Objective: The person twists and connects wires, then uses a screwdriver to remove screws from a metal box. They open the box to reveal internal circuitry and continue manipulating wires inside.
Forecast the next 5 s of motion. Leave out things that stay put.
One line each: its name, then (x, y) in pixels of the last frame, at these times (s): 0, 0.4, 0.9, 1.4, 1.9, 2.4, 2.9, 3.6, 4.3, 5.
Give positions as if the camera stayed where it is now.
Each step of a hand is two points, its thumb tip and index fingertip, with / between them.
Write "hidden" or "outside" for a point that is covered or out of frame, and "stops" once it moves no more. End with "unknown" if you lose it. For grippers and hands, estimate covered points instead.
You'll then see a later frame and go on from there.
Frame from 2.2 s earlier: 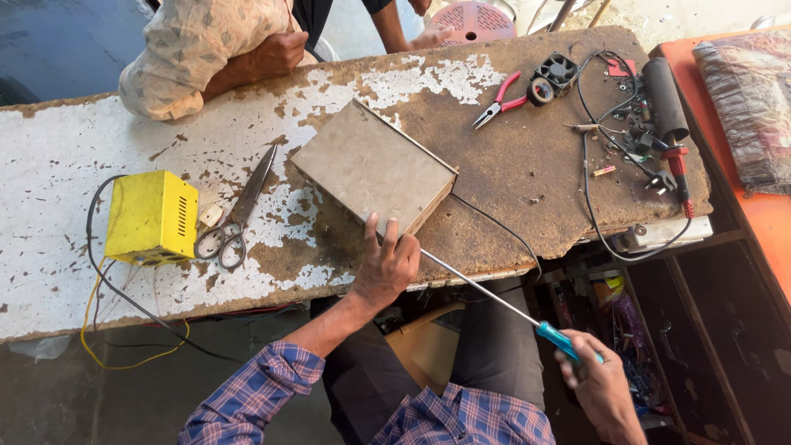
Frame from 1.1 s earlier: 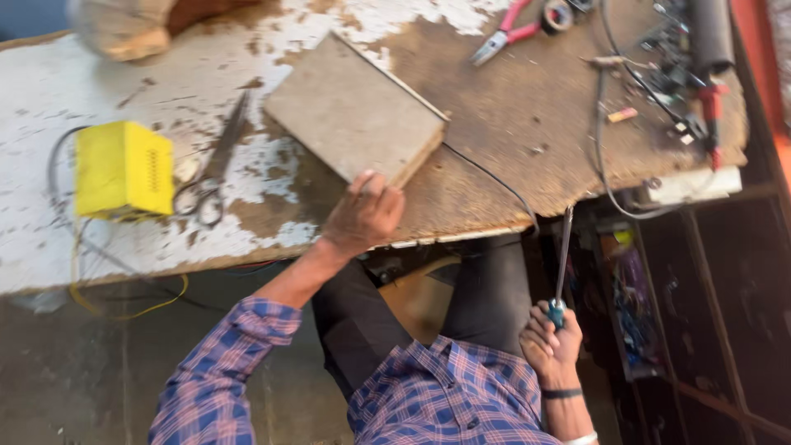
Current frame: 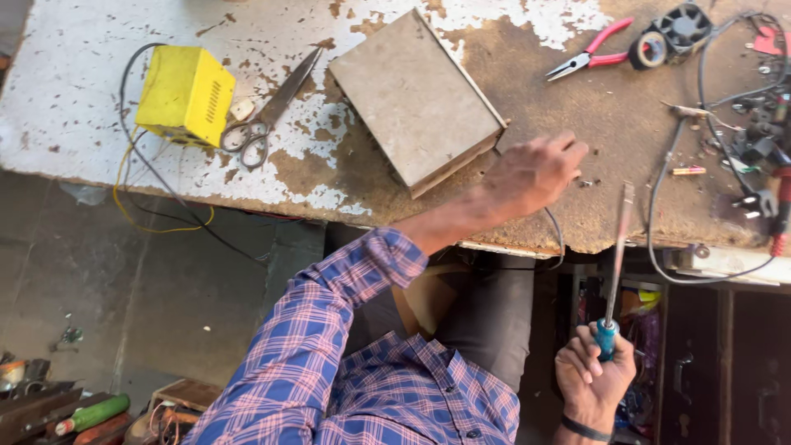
long screwdriver with teal handle: (614, 287) (594, 277) (561, 279) (569, 281) (568, 277) (576, 281) (567, 281) (581, 278) (594, 269) (590, 264)
left hand: (571, 167)/(573, 154) (486, 169)/(539, 111) (495, 143)/(524, 115) (492, 144)/(523, 118) (489, 144)/(524, 118) (493, 143)/(522, 117) (492, 145)/(515, 121) (505, 147)/(522, 116) (496, 152)/(529, 120) (494, 161)/(494, 162)
right hand: (614, 330)/(601, 333) (617, 324)/(603, 331) (615, 332)/(600, 331) (627, 329)/(608, 328) (631, 326)/(613, 326) (635, 328)/(618, 328) (634, 328)/(602, 331) (633, 317)/(619, 318) (639, 306)/(634, 303) (648, 306)/(633, 305)

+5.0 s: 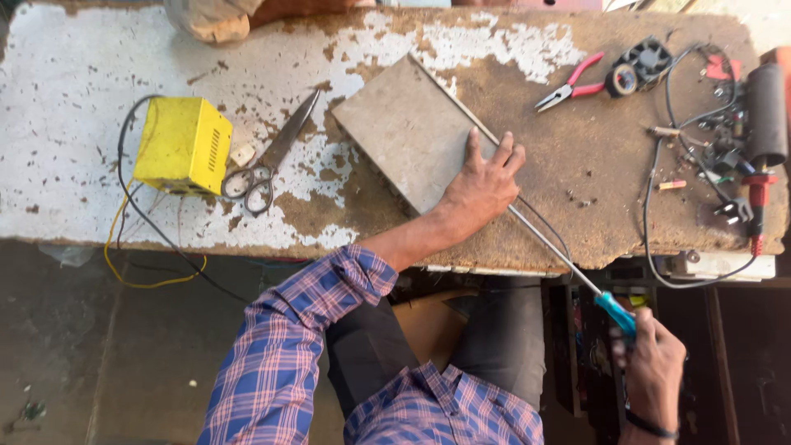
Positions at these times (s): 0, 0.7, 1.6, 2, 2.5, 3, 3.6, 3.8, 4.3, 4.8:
long screwdriver with teal handle: (581, 276) (583, 273) (592, 263) (592, 266) (582, 274) (621, 275) (651, 189) (629, 183) (684, 216) (601, 269)
beige metal box cover: (410, 131) (413, 128) (396, 131) (413, 130) (423, 125) (442, 127) (397, 142) (397, 142) (413, 128) (413, 126)
metal box chassis with circuitry: (413, 141) (416, 138) (398, 142) (414, 140) (425, 135) (444, 136) (401, 152) (401, 152) (416, 138) (417, 135)
left hand: (480, 187)/(480, 188) (478, 187)/(482, 184) (470, 176)/(475, 175) (481, 179)/(485, 171) (492, 182)/(492, 171) (482, 179)/(487, 178) (574, 163)/(567, 163) (546, 186)/(544, 165) (502, 165)/(510, 116) (500, 167)/(500, 145)
right hand: (642, 312)/(627, 311) (643, 311)/(625, 305) (641, 295)/(631, 287) (635, 301)/(632, 293) (625, 305)/(619, 302) (674, 327)/(679, 323) (657, 248)/(669, 246) (649, 242)/(665, 237) (668, 252)/(698, 247) (642, 319)/(632, 306)

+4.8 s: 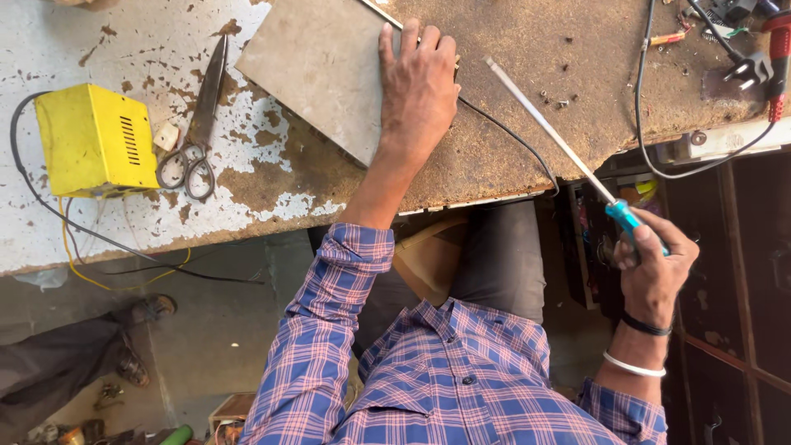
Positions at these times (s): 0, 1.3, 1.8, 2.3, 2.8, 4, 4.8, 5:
long screwdriver with teal handle: (591, 177) (596, 165) (596, 163) (600, 157) (605, 151) (602, 154) (701, 111) (692, 100)
beige metal box cover: (331, 68) (330, 82) (337, 66) (339, 69) (332, 71) (332, 65) (344, 75) (348, 94)
metal box chassis with circuitry: (339, 78) (337, 91) (344, 76) (345, 80) (339, 84) (337, 77) (350, 89) (353, 107)
left hand: (453, 86)/(446, 58) (454, 87)/(444, 59) (454, 79)/(447, 58) (449, 79)/(451, 50) (451, 83)/(456, 78) (443, 72)/(457, 23) (458, 87)/(453, 91) (510, 93)/(500, 92)
right hand: (641, 224)/(631, 209) (672, 197)/(652, 191) (672, 193)/(658, 197) (677, 188)/(666, 184) (680, 185)/(672, 181) (675, 176)/(665, 177) (746, 175)/(759, 165) (716, 157)/(731, 151)

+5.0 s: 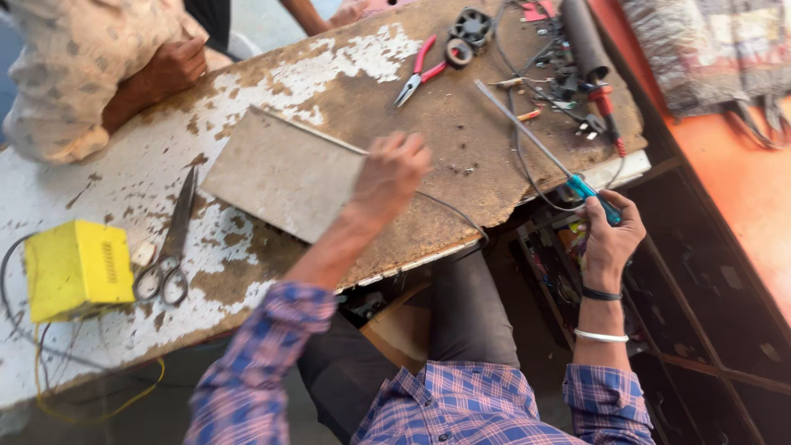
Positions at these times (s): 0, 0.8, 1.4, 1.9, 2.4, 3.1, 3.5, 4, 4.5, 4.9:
long screwdriver with teal handle: (556, 161) (532, 190) hidden hidden hidden hidden hidden hidden hidden hidden
beige metal box cover: (284, 173) (284, 173) (272, 189) (267, 224) (264, 230) outside (38, 253) (118, 252) (126, 240) (126, 240)
metal box chassis with circuitry: (289, 183) (289, 183) (275, 197) (278, 232) (279, 236) (281, 216) (291, 232) (271, 264) (256, 270) (305, 242)
left hand: (422, 168)/(414, 168) (239, 177)/(213, 169) (194, 182)/(191, 178) (209, 292)/(222, 276) (244, 292)/(220, 272) (21, 365)/(52, 345) (54, 286)/(61, 272) (145, 278)/(130, 283) (214, 292)/(174, 282) (284, 256)/(244, 221)
right hand: (589, 200)/(598, 195) (411, 224)/(436, 178) (414, 259)/(428, 229) (365, 219)/(369, 192) (362, 214)/(361, 196) (353, 257)/(352, 235) (351, 292)/(349, 282) (296, 352)/(291, 334) (350, 261)/(362, 222) (372, 275)/(386, 239)

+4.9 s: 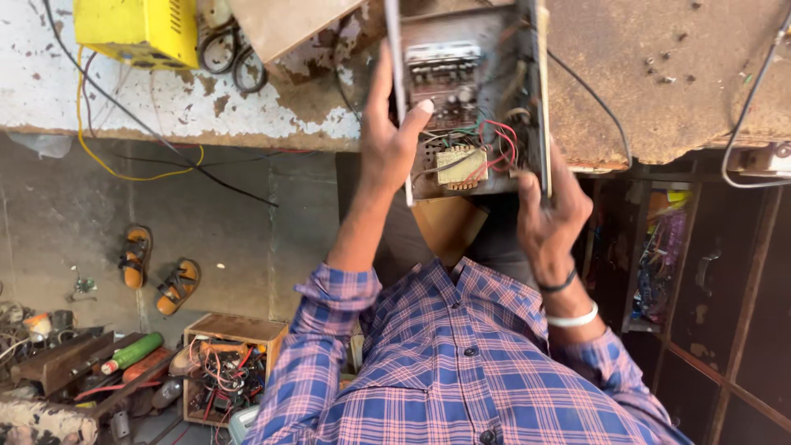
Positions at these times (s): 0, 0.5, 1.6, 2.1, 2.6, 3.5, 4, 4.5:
metal box chassis with circuitry: (467, 99) (489, 87) (500, 94) (482, 87) (509, 89) (502, 69) stops
thin black power cord: (598, 101) (598, 101) (353, 85) (371, 75) (290, 180) (454, 223) (465, 257) (481, 231)
left hand: (418, 105)/(385, 41) (424, 82)/(416, 7) (438, 147)/(416, 105) (446, 160)/(424, 118) (445, 163)/(426, 122) (433, 170)/(418, 160) (492, 289)/(498, 273) (440, 207)/(427, 220)
right hand: (518, 170)/(548, 133) (506, 197)/(552, 136) (520, 52)/(515, 59) (499, 50)/(486, 57) (433, 284)/(402, 290) (544, 177)/(571, 132) (505, 222)/(515, 222) (533, 268)/(527, 250)

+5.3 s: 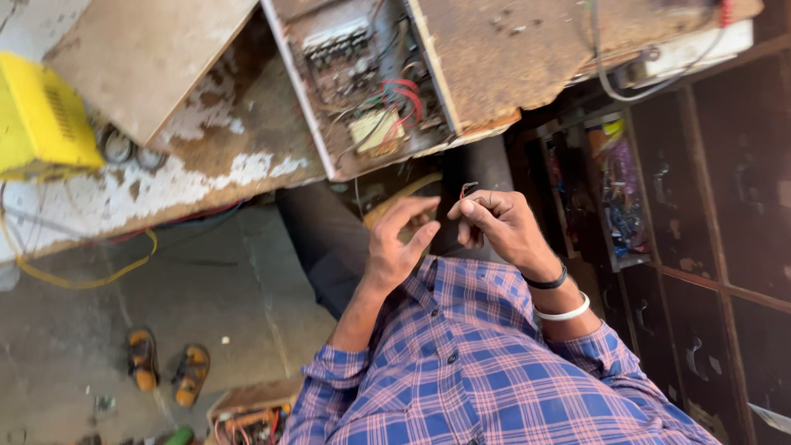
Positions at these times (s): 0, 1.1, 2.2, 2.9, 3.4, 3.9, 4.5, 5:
thin black power cord: (462, 195) (432, 230) (412, 225) (408, 220) (424, 225) (427, 228) (428, 239) (429, 227)
left hand: (433, 224)/(431, 201) (451, 230)/(449, 221) (402, 220)/(401, 214) (399, 223)/(397, 216) (408, 222)/(407, 213) (422, 225)/(420, 214) (420, 226)/(419, 213) (420, 214)/(413, 200)
right hand: (471, 199)/(458, 212) (460, 211)/(444, 211) (410, 167)/(401, 176) (425, 188)/(408, 184) (439, 208)/(436, 207) (428, 231)/(431, 219) (424, 213)/(425, 203) (445, 212)/(439, 205)

